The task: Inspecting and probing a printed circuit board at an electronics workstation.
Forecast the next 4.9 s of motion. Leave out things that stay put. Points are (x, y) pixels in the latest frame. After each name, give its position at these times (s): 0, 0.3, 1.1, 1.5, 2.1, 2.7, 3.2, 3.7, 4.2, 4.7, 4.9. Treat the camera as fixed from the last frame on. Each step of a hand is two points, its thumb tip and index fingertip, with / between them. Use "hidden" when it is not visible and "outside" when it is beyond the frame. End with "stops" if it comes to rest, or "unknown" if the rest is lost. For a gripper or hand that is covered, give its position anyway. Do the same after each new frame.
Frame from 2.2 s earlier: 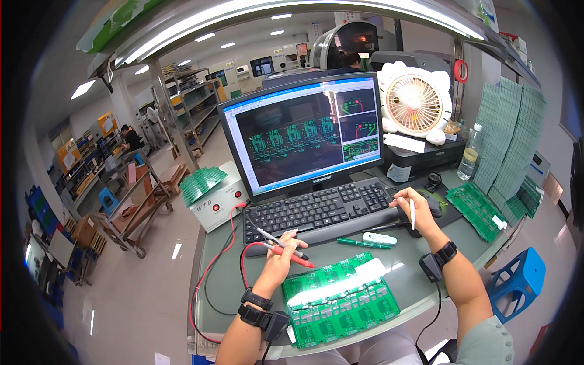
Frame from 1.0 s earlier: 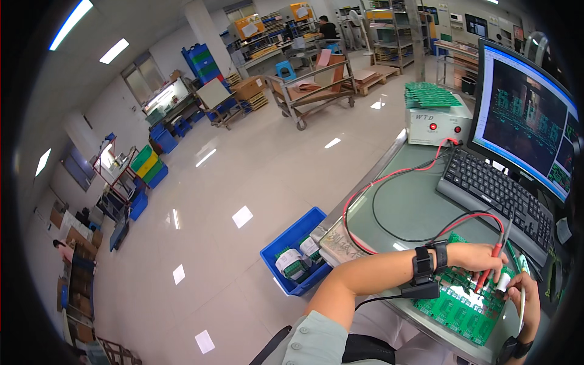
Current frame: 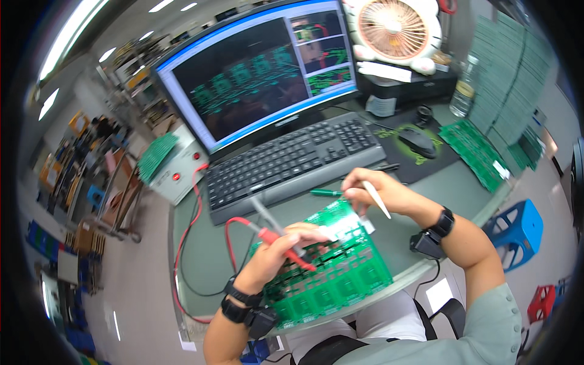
red test probe: (286, 250) (280, 264) (276, 271) (266, 255) (279, 226) (200, 219) (206, 226) (225, 244) (212, 220) (241, 229) (240, 228)
grey test probe: (276, 225) (271, 240) (267, 249) (253, 230) (256, 192) hidden hidden (215, 229) (212, 210) (228, 214) (228, 214)
white craft knife: (376, 198) (377, 208) (381, 215) (382, 211) (387, 180) (325, 185) (290, 205) (285, 218) (371, 187) (396, 196) (396, 196)
green circuit board panel: (327, 265) (319, 270) (313, 268) (310, 272) (310, 274) (221, 215) (203, 201) (232, 226) (309, 267) (351, 265) (350, 267)
left hand: (296, 235)/(324, 239) (295, 253)/(321, 259) (294, 262)/(320, 271) (281, 242)/(304, 246) (278, 213)/(297, 232) (187, 208)/(200, 197) (188, 209)/(195, 201) (203, 220)/(220, 214) (214, 203)/(233, 207) (237, 206)/(250, 218) (238, 208)/(250, 219)
right hand: (348, 194)/(346, 193) (342, 210)/(339, 204) (342, 217)/(340, 212) (348, 213)/(348, 209) (359, 179)/(358, 177) (297, 181)/(297, 179) (265, 203)/(264, 198) (259, 225)/(260, 231) (336, 193)/(338, 190) (373, 207)/(376, 202) (374, 207)/(379, 202)

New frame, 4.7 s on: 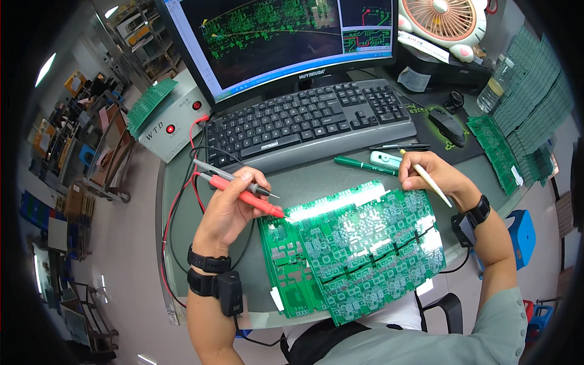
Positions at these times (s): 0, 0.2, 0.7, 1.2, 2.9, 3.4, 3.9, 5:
red test probe: (247, 197) (246, 197) (252, 201) (252, 204) (266, 210) (265, 211) (270, 209) (270, 208)
grey test probe: (233, 178) (232, 178) (235, 181) (234, 177) (250, 180) (248, 182) (253, 181) (255, 180)
white craft knife: (428, 180) (429, 179) (429, 180) (428, 183) (431, 186) (468, 135) (452, 138) (452, 136)
green circuit board panel: (372, 251) (369, 250) (368, 250) (368, 250) (370, 251) (382, 263) stops
left hand: (245, 169)/(260, 185) (246, 172)/(260, 186) (269, 198)/(268, 189) (272, 206)/(266, 191) (288, 218)/(279, 200) (285, 219)/(279, 201) (291, 216)/(285, 202) (293, 216)/(289, 200)
right hand: (403, 188)/(405, 182) (404, 188)/(407, 183) (405, 188)/(408, 182) (404, 189)/(407, 182) (407, 187)/(408, 175) (454, 114)/(452, 111) (441, 136)/(443, 118) (444, 136)/(445, 118)

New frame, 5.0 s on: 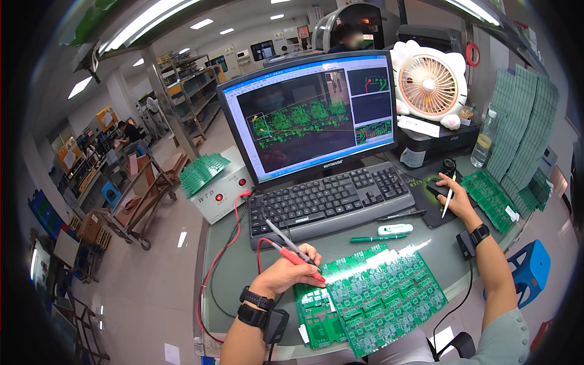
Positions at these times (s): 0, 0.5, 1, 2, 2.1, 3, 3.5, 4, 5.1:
red test probe: (301, 265) (305, 263) (302, 263) (304, 263) (302, 262) (302, 271) (304, 273) (305, 274) (307, 277)
grey test probe: (290, 244) (293, 242) (299, 229) (376, 255) (377, 256) (377, 267) (377, 265) (377, 265) (381, 256)
white craft knife: (448, 198) (363, 242) (317, 241) (405, 255) (405, 257) (401, 270) (399, 268) (400, 269) (409, 258)
left hand: (318, 271)/(315, 260) (321, 268)/(318, 258) (318, 268)/(317, 256) (304, 244)/(317, 264) (319, 261)/(317, 268) (325, 280)/(312, 268) (327, 278)/(314, 268) (329, 282)/(317, 268) (329, 283)/(320, 274)
right hand: (441, 200)/(441, 184) (334, 247)/(329, 243) (293, 240)/(302, 237) (374, 262)/(364, 262) (374, 264)/(367, 263) (372, 280)/(364, 276) (372, 278)/(364, 276) (371, 279)/(363, 276) (378, 265)/(370, 267)

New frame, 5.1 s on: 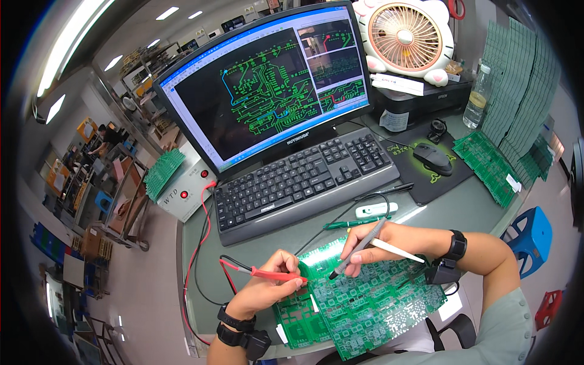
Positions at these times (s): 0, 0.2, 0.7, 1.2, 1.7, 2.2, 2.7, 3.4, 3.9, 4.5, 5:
grey test probe: (359, 248) (367, 252) (368, 266) (370, 268) (369, 267) (371, 268) (373, 270) (371, 277) (373, 277) (373, 269) (371, 269)
white craft knife: (393, 249) (401, 251) (396, 269) (394, 267) (393, 268) (394, 267) (394, 269) (389, 274) (390, 274) (392, 269) (387, 266)
right hand: (355, 260)/(347, 260) (361, 265)/(354, 264) (361, 284)/(355, 279) (364, 285)/(358, 280) (363, 284)/(357, 279) (364, 284)/(360, 280) (366, 287)/(360, 281) (366, 291)/(356, 284) (368, 294)/(359, 285) (365, 284)/(357, 277) (364, 284)/(356, 276)

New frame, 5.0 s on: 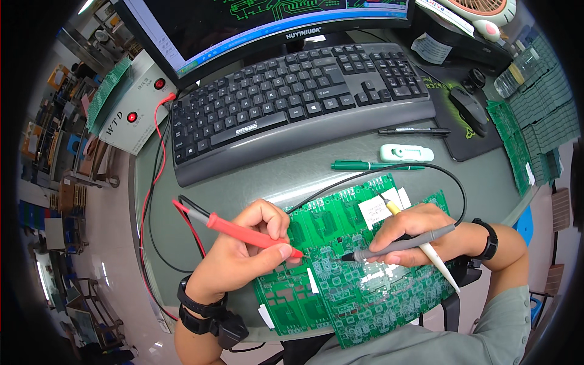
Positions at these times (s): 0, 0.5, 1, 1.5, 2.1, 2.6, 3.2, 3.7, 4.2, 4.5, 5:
grey test probe: (400, 245) (398, 246) (396, 246) (392, 242) (391, 242) (395, 242) (398, 246) (402, 255) (400, 257) (398, 258) (392, 257)
white craft knife: (423, 245) (421, 247) (421, 248) (420, 251) (421, 251) (423, 249) (424, 250) (424, 257) (421, 259) (420, 260) (419, 264)
right hand: (388, 265)/(377, 251) (386, 267)/(374, 251) (385, 267)/(374, 252) (382, 265)/(369, 250) (382, 265)/(369, 252) (384, 265)/(374, 251) (387, 274)/(376, 260) (387, 275)/(380, 262) (384, 275)/(376, 263) (383, 277)/(375, 263) (382, 278)/(369, 266)

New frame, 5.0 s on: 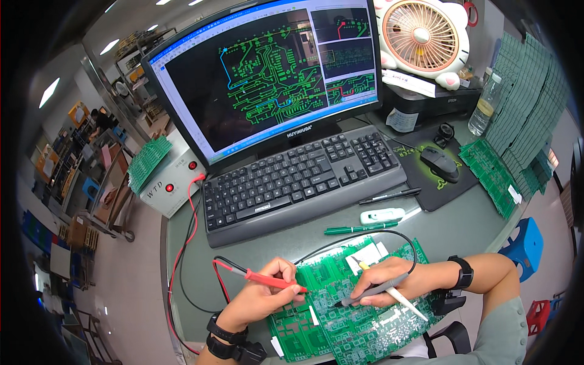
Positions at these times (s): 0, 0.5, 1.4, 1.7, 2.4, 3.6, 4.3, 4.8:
red test probe: (275, 282) (275, 282) (272, 282) (272, 282) (272, 282) (292, 300) (259, 290) (277, 320)
grey test probe: (372, 291) (373, 289) (377, 288) (380, 288) (379, 287) (304, 268) (251, 270) (276, 294)
white craft knife: (396, 294) (395, 293) (396, 289) (397, 288) (397, 287) (348, 275) (412, 210) (375, 304)
black marker pen: (390, 195) (390, 195) (390, 195) (390, 195) (390, 195) (390, 195) (387, 204) (342, 285)
left hand: (302, 288)/(288, 281) (298, 287)/(288, 282) (300, 289)/(286, 281) (300, 287)/(288, 280) (299, 286)/(288, 280) (315, 320)/(324, 294) (260, 271)/(303, 280) (291, 312)/(306, 338)
right hand: (365, 307)/(356, 300) (366, 306)/(356, 299) (367, 305)/(361, 294) (369, 305)/(364, 295) (368, 304)/(363, 295) (314, 280)/(315, 271) (380, 217)/(383, 200) (321, 302)/(329, 290)

